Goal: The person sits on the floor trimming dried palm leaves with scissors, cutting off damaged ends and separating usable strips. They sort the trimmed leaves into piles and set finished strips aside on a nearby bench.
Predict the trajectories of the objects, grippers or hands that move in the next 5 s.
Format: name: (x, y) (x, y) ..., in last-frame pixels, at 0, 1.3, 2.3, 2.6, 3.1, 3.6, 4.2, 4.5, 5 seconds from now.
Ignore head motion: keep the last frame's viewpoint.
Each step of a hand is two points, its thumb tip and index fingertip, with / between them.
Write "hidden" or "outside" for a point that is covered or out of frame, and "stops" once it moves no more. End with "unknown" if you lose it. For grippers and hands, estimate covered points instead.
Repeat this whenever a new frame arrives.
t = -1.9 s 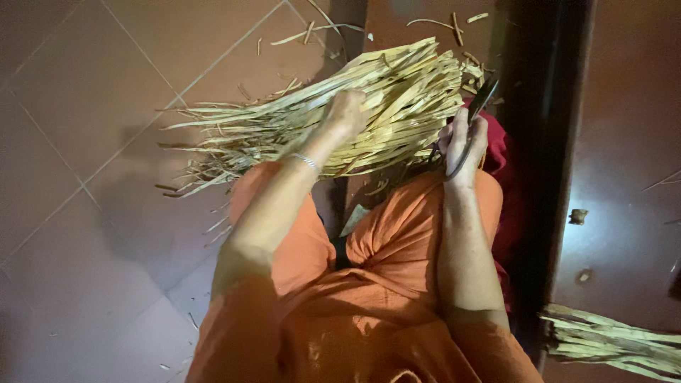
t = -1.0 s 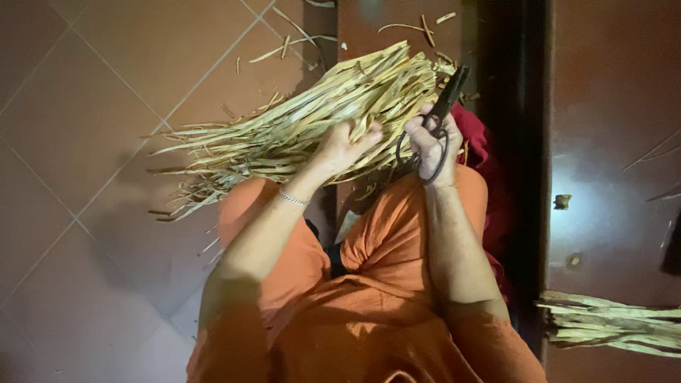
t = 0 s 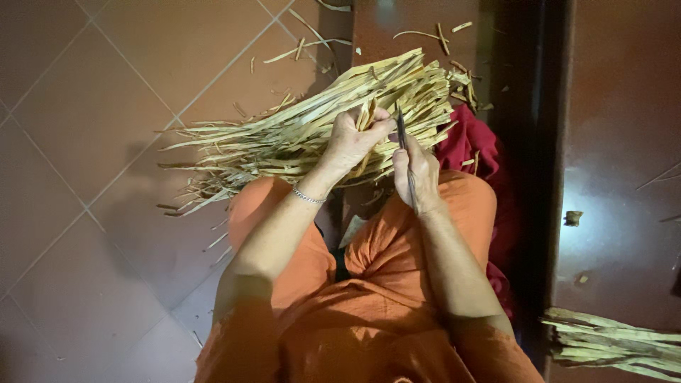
black metal scissors: (405, 152) (458, 127) (431, 128) (408, 145) (407, 148) (409, 146) (409, 145) (402, 147) (420, 135)
small bunch of dried palm leaf strips: (356, 144) (94, 112) (362, 113) (361, 124) (363, 125) (365, 125) (309, 83) (239, 92) (229, 116)
left hand: (390, 123)/(388, 125) (56, 59)/(46, 46) (395, 96)/(389, 98) (390, 111)/(390, 107) (393, 115)/(396, 109) (397, 122)/(398, 119) (298, 19)/(321, 35) outside (374, 65)/(379, 58)
right hand: (399, 148)/(398, 134) (436, 124)/(444, 119) (428, 127)/(420, 114) (400, 145)/(402, 122) (400, 146)/(401, 131) (407, 144)/(406, 132) (393, 137)/(398, 152) (387, 139)/(398, 149) (408, 126)/(410, 138)

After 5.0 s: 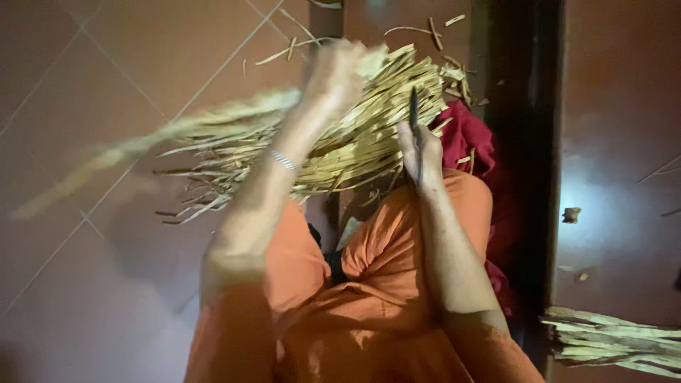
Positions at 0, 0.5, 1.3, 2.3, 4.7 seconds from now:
black metal scissors: (415, 133) (441, 123) (388, 159) (390, 157) (352, 208)
small bunch of dried palm leaf strips: (218, 122) (304, 118) (330, 127) (330, 138) (109, 169)
left hand: (363, 64)/(369, 57) (406, 71)/(411, 61) (377, 114)/(373, 99) (382, 125)/(369, 98) unknown
right hand: (402, 124)/(405, 136) (436, 117)/(421, 122) (381, 154)/(392, 121) (388, 151)/(389, 137) (355, 135)/(350, 128)

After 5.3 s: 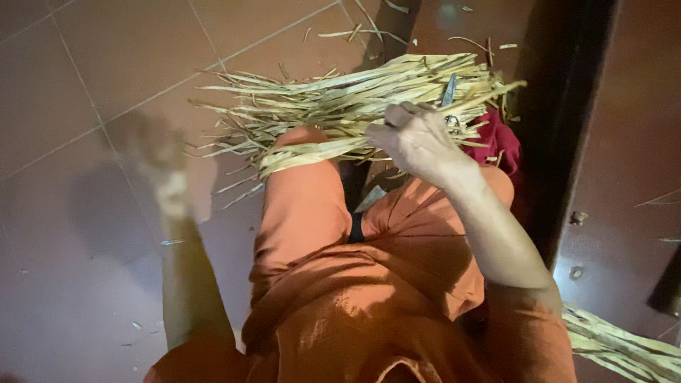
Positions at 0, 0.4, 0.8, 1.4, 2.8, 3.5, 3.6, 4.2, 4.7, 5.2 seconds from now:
black metal scissors: (448, 106) (448, 106) (444, 111) (454, 110) (416, 137) (448, 132) (465, 131) (452, 125) (476, 111) (496, 97)
small bunch of dried palm leaf strips: (356, 144) (381, 118) (346, 93) (328, 85) (327, 83) (331, 87) (333, 89) (345, 105) (352, 108) (360, 121)
left hand: (189, 133)/(135, 110) (384, 134)/(386, 89) (362, 81)/(365, 97) (351, 75)/(345, 89) (341, 75)/(338, 86) (342, 84)/(336, 98) (347, 87)/(345, 96) (366, 109)/(356, 120) (367, 114)/(357, 126) (372, 131)/(343, 137)
right hand: (388, 139)/(376, 136) (406, 121)/(416, 98) (438, 116)/(452, 110) (439, 115)/(467, 104) (433, 140)/(399, 117) (461, 129)/(430, 118) (465, 132)/(448, 112) (444, 125)/(444, 100) (472, 106)/(465, 84) (491, 96)/(484, 73)

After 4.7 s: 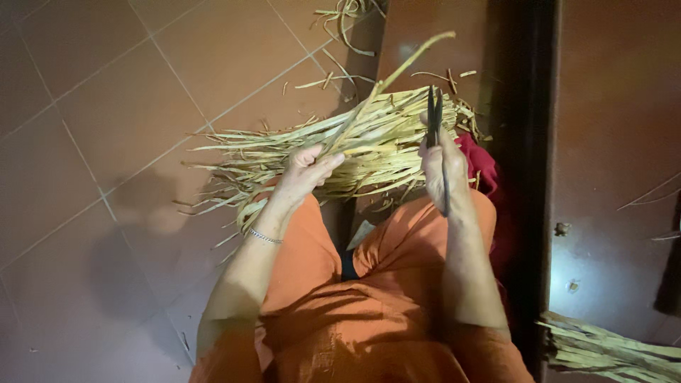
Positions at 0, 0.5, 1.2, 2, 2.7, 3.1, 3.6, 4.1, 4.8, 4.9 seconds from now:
black metal scissors: (435, 145) (448, 131) (460, 136) (417, 171) (420, 170) (418, 168) (406, 148) stops
small bunch of dried palm leaf strips: (325, 154) (334, 164) (339, 163) (330, 161) (332, 170) (330, 168) (313, 142) (346, 146) (398, 147) (412, 145)
left hand: (340, 158)/(332, 170) (346, 172)/(321, 181) (349, 170)/(347, 174) (348, 161)/(352, 150) (353, 168)/(353, 153) (351, 165)/(350, 153) (314, 133)/(321, 105) (343, 152)/(339, 102) (297, 180)/(296, 156) (294, 173)/(286, 157)
right hand: (432, 140)/(424, 119) (444, 131)/(438, 109) (466, 130)/(438, 123) (407, 168)/(406, 151) (407, 170)/(414, 152) (416, 162)/(410, 163) (397, 158)/(419, 134) (371, 161)/(370, 153) (485, 122)/(474, 123) (498, 115)/(492, 119)

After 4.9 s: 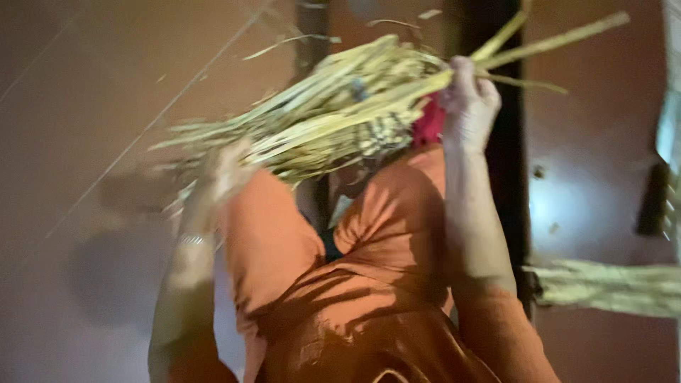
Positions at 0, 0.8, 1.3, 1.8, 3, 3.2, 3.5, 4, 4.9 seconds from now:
black metal scissors: (370, 115) (370, 115) (370, 115) (370, 115) (370, 115) (370, 115) (370, 115) (373, 113) (423, 92)
small bunch of dried palm leaf strips: (378, 106) (625, 98) (645, 88) (653, 91) (597, 101) stops
large knife with a brown handle: (664, 160) (664, 160) (664, 160) (678, 165) outside outside stops
left hand: (259, 157)/(247, 142) (481, 125)/(473, 91) (559, 118)/(544, 90) (535, 133)/(564, 87) (527, 129)/(558, 83) (467, 104)/(483, 68) (344, 69)/(340, 52) (334, 99)/(336, 103) (345, 94)/(344, 92)
right hand: (463, 59)/(457, 65) outside (574, 145)/(587, 125) (621, 164)/(642, 151) outside (658, 154)/(663, 148) (535, 109)/(540, 97) (377, 135)/(388, 120) (416, 102)/(408, 91)

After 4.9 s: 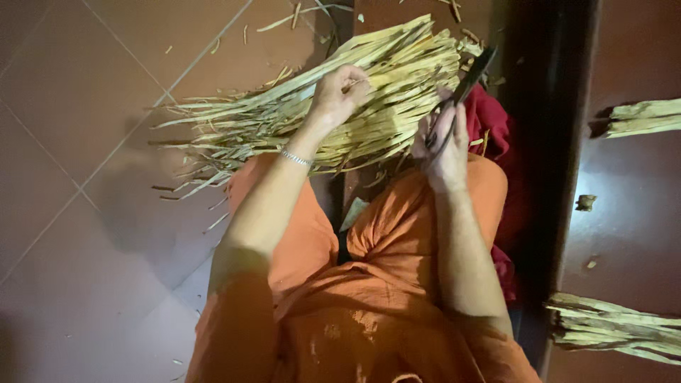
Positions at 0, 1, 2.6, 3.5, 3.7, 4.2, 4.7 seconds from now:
black metal scissors: (458, 101) (407, 130) hidden hidden hidden (658, 367) (652, 344)
left hand: (367, 84)/(366, 81) (395, 113)/(396, 111) (351, 123)/(354, 100) (348, 123)/(349, 107) (348, 124)/(349, 109) (347, 123)/(347, 108) (353, 118)/(354, 109)
right hand: (448, 110)/(440, 91) (401, 134)/(400, 122) unknown

